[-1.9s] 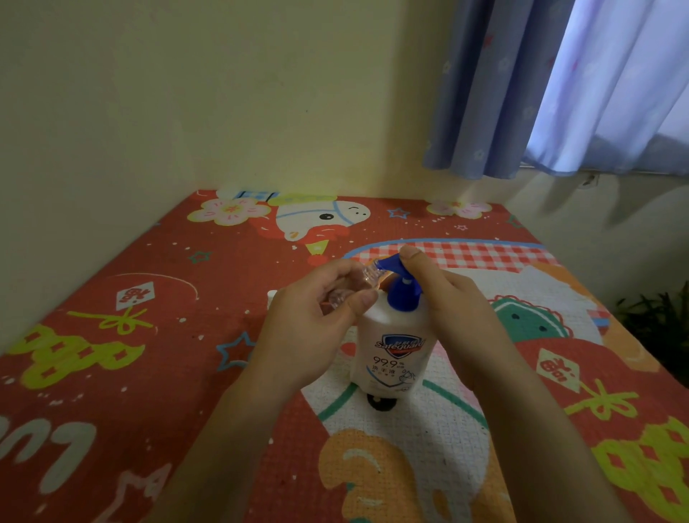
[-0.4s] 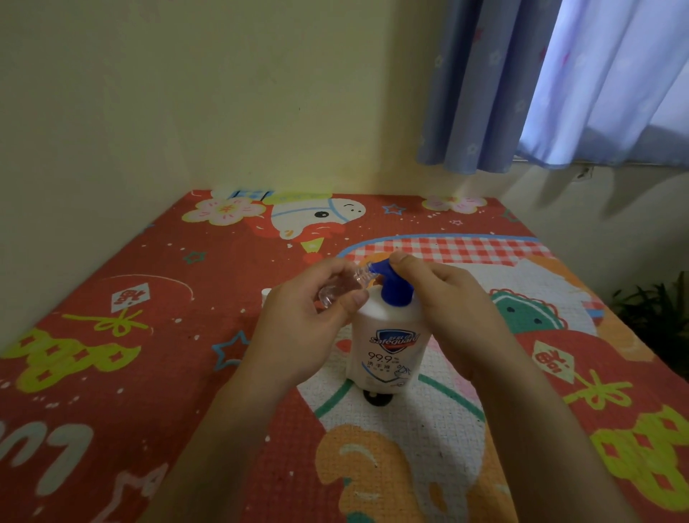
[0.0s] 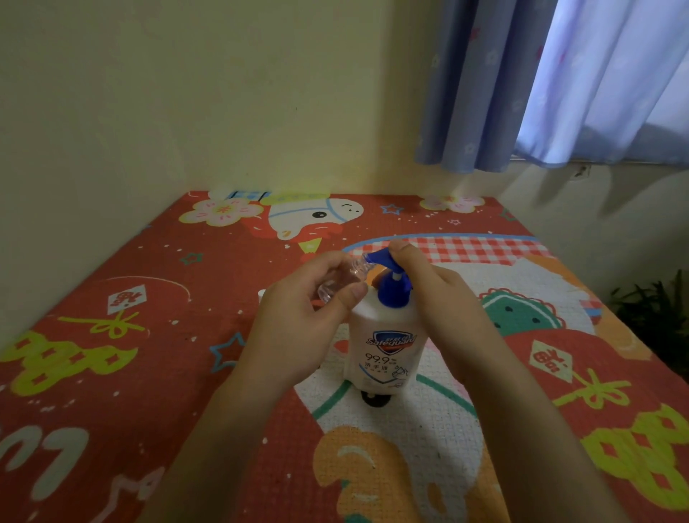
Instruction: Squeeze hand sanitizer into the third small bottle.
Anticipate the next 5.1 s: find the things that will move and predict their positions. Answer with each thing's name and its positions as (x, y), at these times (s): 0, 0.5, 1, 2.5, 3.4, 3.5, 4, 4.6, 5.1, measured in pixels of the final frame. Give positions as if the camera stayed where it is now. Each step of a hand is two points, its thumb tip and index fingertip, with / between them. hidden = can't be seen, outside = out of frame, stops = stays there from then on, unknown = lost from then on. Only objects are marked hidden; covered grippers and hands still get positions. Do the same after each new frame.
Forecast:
right hand: (392, 241)/(368, 275) (390, 242)/(371, 279) (390, 248)/(372, 287) (391, 239)/(368, 278) (389, 253)/(369, 284) (388, 253)/(370, 283) (392, 240)/(366, 279) (393, 242)/(367, 278) (389, 252)/(369, 289)

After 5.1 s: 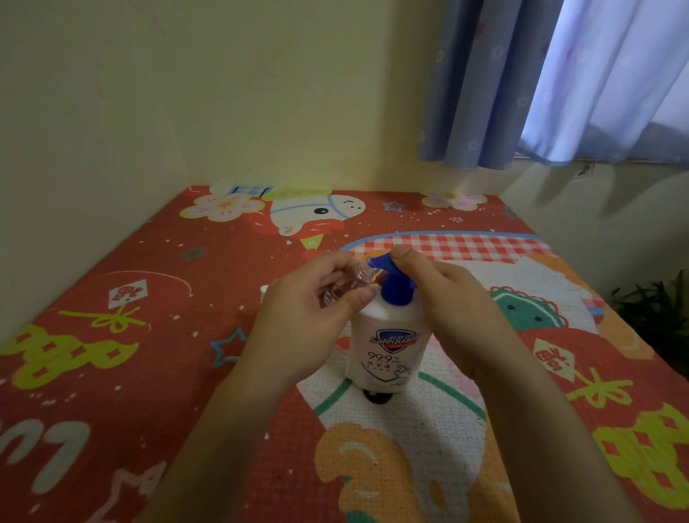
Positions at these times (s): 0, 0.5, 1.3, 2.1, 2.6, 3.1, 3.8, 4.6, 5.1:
right hand: (394, 248)/(373, 286) (392, 248)/(371, 282) (393, 239)/(369, 277) (391, 248)/(369, 284) (392, 242)/(370, 285) (396, 234)/(366, 281) (394, 246)/(371, 285) (391, 250)/(372, 285) (396, 236)/(371, 279)

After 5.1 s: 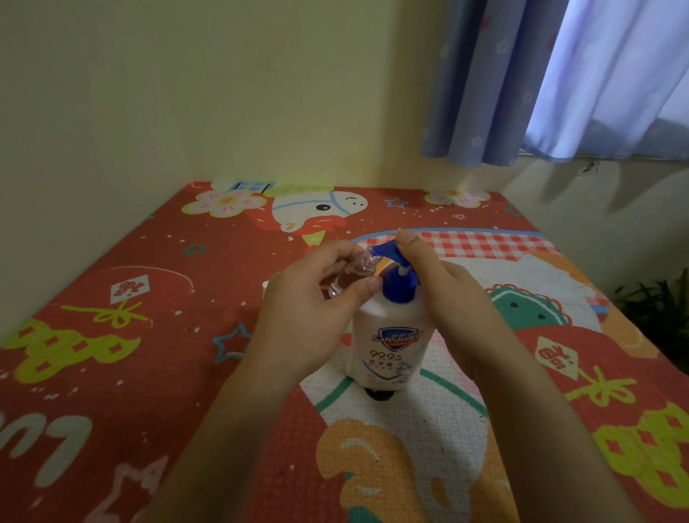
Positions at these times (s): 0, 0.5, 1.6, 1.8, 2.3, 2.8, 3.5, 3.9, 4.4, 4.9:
small clear bottle: (350, 274) (349, 275) (345, 281) (345, 282) (351, 274) (348, 277) (347, 276) (349, 272) (343, 270) (320, 270)
left hand: (379, 278)/(377, 256) (379, 280)/(379, 260) (376, 289)/(373, 268) (375, 289)/(371, 268) (380, 280)/(375, 256) (377, 282)/(371, 260) (376, 282)/(371, 258) (371, 277)/(370, 253) (365, 276)/(361, 253) (341, 270)/(337, 253)
right hand: (400, 232)/(374, 275) (398, 236)/(374, 275) (392, 248)/(372, 281) (393, 247)/(374, 282) (397, 232)/(369, 271) (397, 238)/(373, 279) (396, 239)/(371, 282) (401, 230)/(370, 264) (410, 228)/(374, 275) (401, 226)/(390, 230)

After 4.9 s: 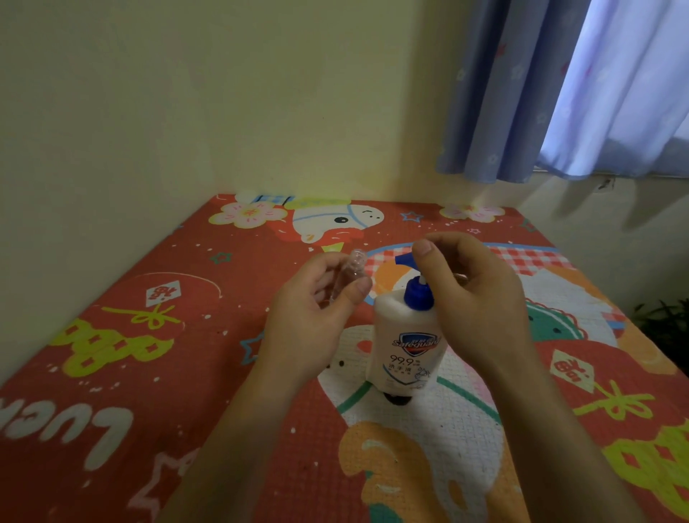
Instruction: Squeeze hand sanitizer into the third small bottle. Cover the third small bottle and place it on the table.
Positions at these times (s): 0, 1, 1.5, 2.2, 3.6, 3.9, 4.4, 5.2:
small clear bottle: (347, 278) (260, 303) (228, 318) (232, 331) (244, 345) (245, 347) (253, 351) (256, 350)
white spray cap with tube: hidden (290, 372) (293, 369) (296, 367) (271, 323) (268, 324) (276, 329) (271, 328)
left hand: (366, 279)/(363, 263) (280, 300)/(273, 286) (249, 315)/(239, 300) (251, 333)/(239, 317) (264, 346)/(259, 329) (264, 346)/(266, 329) (270, 356)/(277, 332) (272, 351)/(274, 327)
right hand: (423, 240)/(412, 243) (304, 320)/(305, 313) (290, 359)/(295, 339) (286, 364)/(293, 355) (270, 330)/(265, 326) (267, 331)/(259, 324) (262, 326)/(303, 347) (268, 332)/(267, 311)

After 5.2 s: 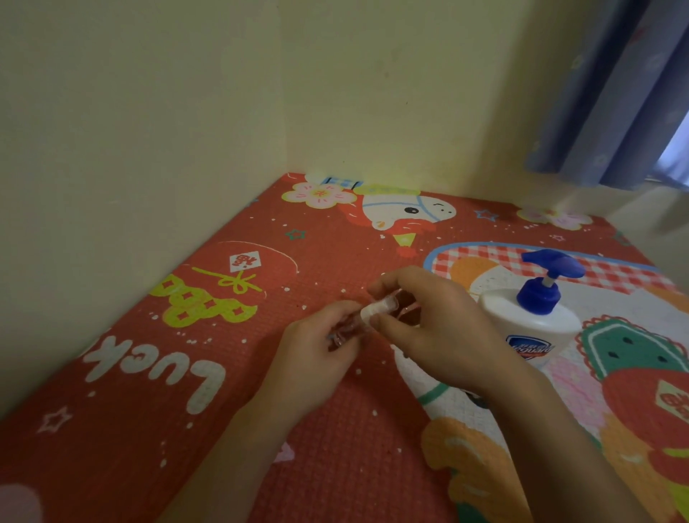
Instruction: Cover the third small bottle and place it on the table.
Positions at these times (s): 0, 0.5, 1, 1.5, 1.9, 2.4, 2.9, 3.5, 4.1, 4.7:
right hand: (371, 312)/(369, 291) (368, 298)/(400, 317) (378, 318)/(364, 291) (371, 301)/(404, 321) (379, 319)/(368, 282) (368, 303)/(403, 322) (378, 320)/(370, 303) (362, 297)/(384, 314) (369, 310)/(372, 305) (362, 305)/(366, 287)

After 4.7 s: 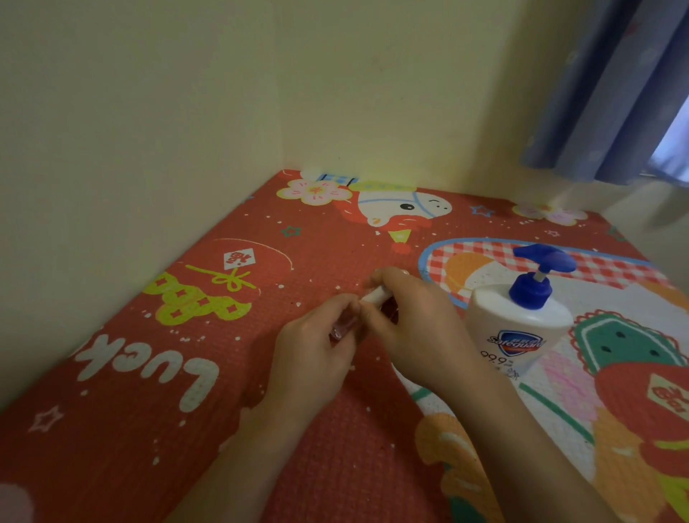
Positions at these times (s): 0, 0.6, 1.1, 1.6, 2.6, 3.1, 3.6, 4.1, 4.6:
small clear bottle: (346, 321) (346, 299) (353, 306) stops
white spray cap with tube: (374, 298) (348, 279) (354, 285) stops
white sanitizer bottle with blue pump: (516, 332) (516, 332) (516, 332) (516, 332) (516, 332) (521, 341) (503, 327) (469, 296) (464, 293)
left hand: (360, 320)/(363, 302) (354, 301)/(352, 285) (362, 306)/(359, 286) (362, 309)/(358, 281) (358, 331)/(358, 356) (366, 343)/(374, 351) (365, 342)/(374, 349) (362, 334)/(371, 337) (360, 334)/(368, 342)
right hand: (355, 301)/(359, 283) (377, 325)/(370, 321) (382, 353)/(382, 355) (383, 353)/(381, 354) (469, 383)/(468, 389) (492, 377)/(521, 336) (473, 359)/(495, 320) (445, 328)/(465, 295) (445, 325)/(462, 293)

